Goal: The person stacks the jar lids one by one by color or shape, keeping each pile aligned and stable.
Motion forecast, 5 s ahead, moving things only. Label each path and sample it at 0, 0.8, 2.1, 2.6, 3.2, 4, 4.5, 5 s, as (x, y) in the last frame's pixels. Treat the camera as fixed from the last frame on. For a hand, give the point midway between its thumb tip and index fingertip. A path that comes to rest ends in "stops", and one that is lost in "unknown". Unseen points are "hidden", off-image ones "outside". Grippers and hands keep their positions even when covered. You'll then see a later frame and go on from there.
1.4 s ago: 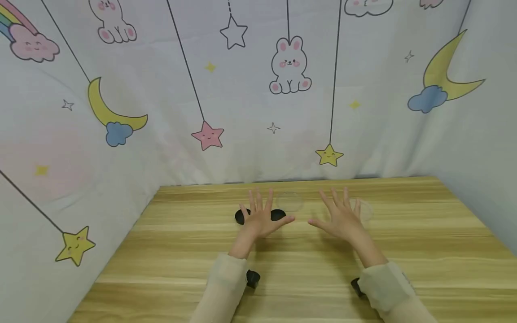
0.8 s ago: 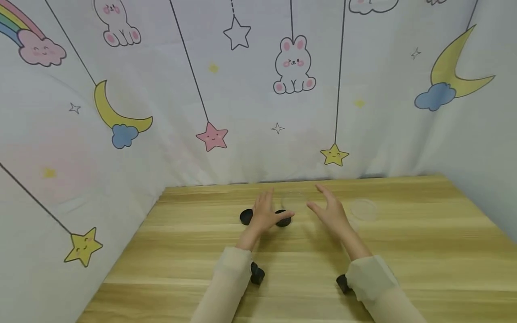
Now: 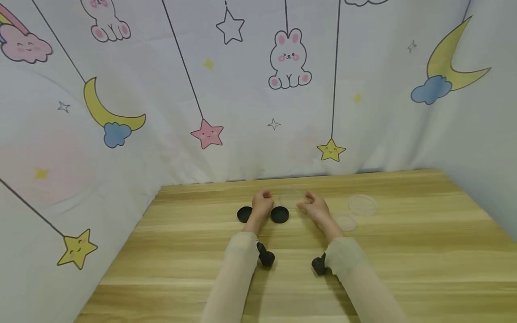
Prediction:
large clear lid: (289, 199) (291, 199) (295, 194) (292, 207) (290, 219) (292, 234) (292, 239) (292, 240)
left hand: (268, 196) (276, 197) (278, 193) (277, 201) (278, 215) (280, 232) (280, 238) (280, 238)
right hand: (298, 197) (294, 195) (301, 191) (300, 204) (299, 214) (296, 230) (296, 234) (296, 236)

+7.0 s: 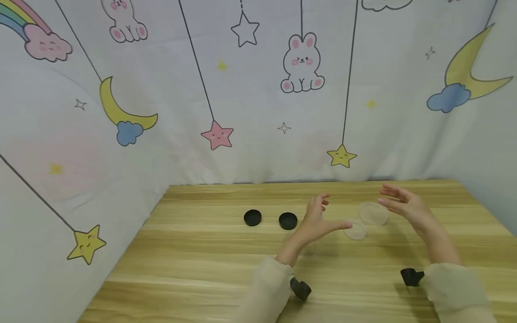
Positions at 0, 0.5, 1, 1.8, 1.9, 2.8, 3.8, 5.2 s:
medium clear lid: (373, 214) (373, 214) (373, 214) (373, 214) (372, 214) (372, 214) (370, 210) (363, 197)
left hand: (335, 207) (352, 207) (356, 209) (360, 217) (361, 218) (361, 215) (359, 209) (353, 198)
right hand: (374, 191) (384, 196) (384, 203) (376, 212) (375, 212) (372, 214) (372, 208) (366, 195)

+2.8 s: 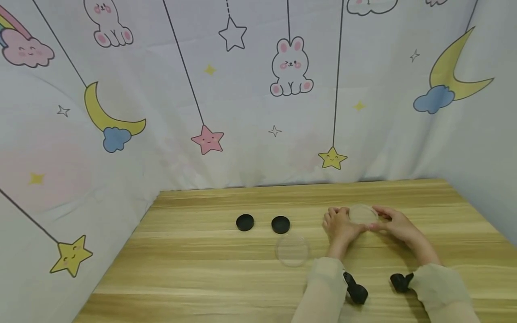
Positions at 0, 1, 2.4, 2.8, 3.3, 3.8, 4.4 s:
medium clear lid: (363, 215) (361, 211) (353, 198) (350, 194) (346, 195) (328, 202) (310, 213)
left hand: (353, 216) (351, 210) (344, 200) (339, 197) (330, 195) (312, 202) (295, 209)
right hand: (364, 215) (363, 209) (357, 196) (354, 193) (349, 192) (331, 200) (313, 211)

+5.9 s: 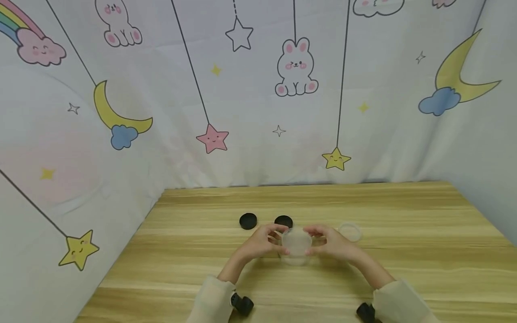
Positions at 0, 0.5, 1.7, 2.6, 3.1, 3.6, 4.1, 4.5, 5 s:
left hand: (285, 238) (284, 243) (284, 244) (284, 244) (284, 243) (291, 229) (330, 216) (339, 223) (346, 228)
right hand: (298, 238) (298, 243) (299, 243) (299, 244) (300, 239) (305, 228) (325, 214) (341, 212) (347, 220)

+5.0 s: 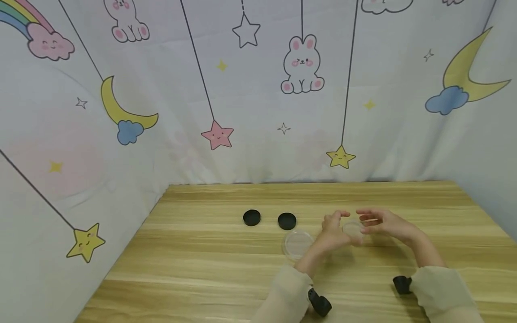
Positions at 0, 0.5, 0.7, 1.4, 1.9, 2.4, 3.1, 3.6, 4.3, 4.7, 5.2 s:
small clear lid: (354, 231) (354, 230) (353, 231) (352, 236) (351, 234) (349, 230) (337, 228) (328, 228) (318, 235) (315, 234) (306, 241)
left hand: (350, 227) (351, 232) (347, 232) (341, 236) (341, 234) (338, 229) (327, 227) (318, 227) (308, 233) (306, 232) (297, 238)
right hand: (351, 219) (353, 226) (352, 228) (349, 232) (350, 229) (346, 225) (335, 225) (325, 225) (316, 232) (313, 232) (305, 239)

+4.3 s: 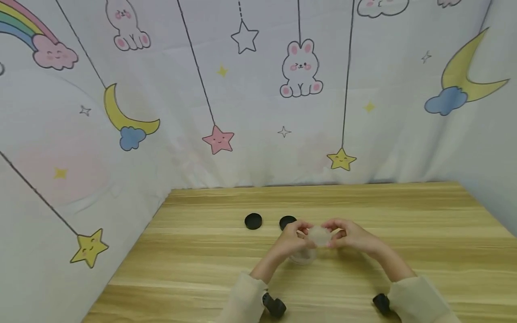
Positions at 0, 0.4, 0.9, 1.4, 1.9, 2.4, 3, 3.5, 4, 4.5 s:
small clear lid: (319, 237) (316, 236) (308, 243) (305, 242) (300, 246) stops
left hand: (310, 235) (307, 235) (299, 240) (296, 239) (291, 243) (291, 244) (291, 243) (291, 242) (283, 228) (273, 222)
right hand: (318, 234) (314, 235) (306, 242) (304, 241) (298, 244) (299, 244) (299, 243) (299, 241) (305, 230) (298, 219)

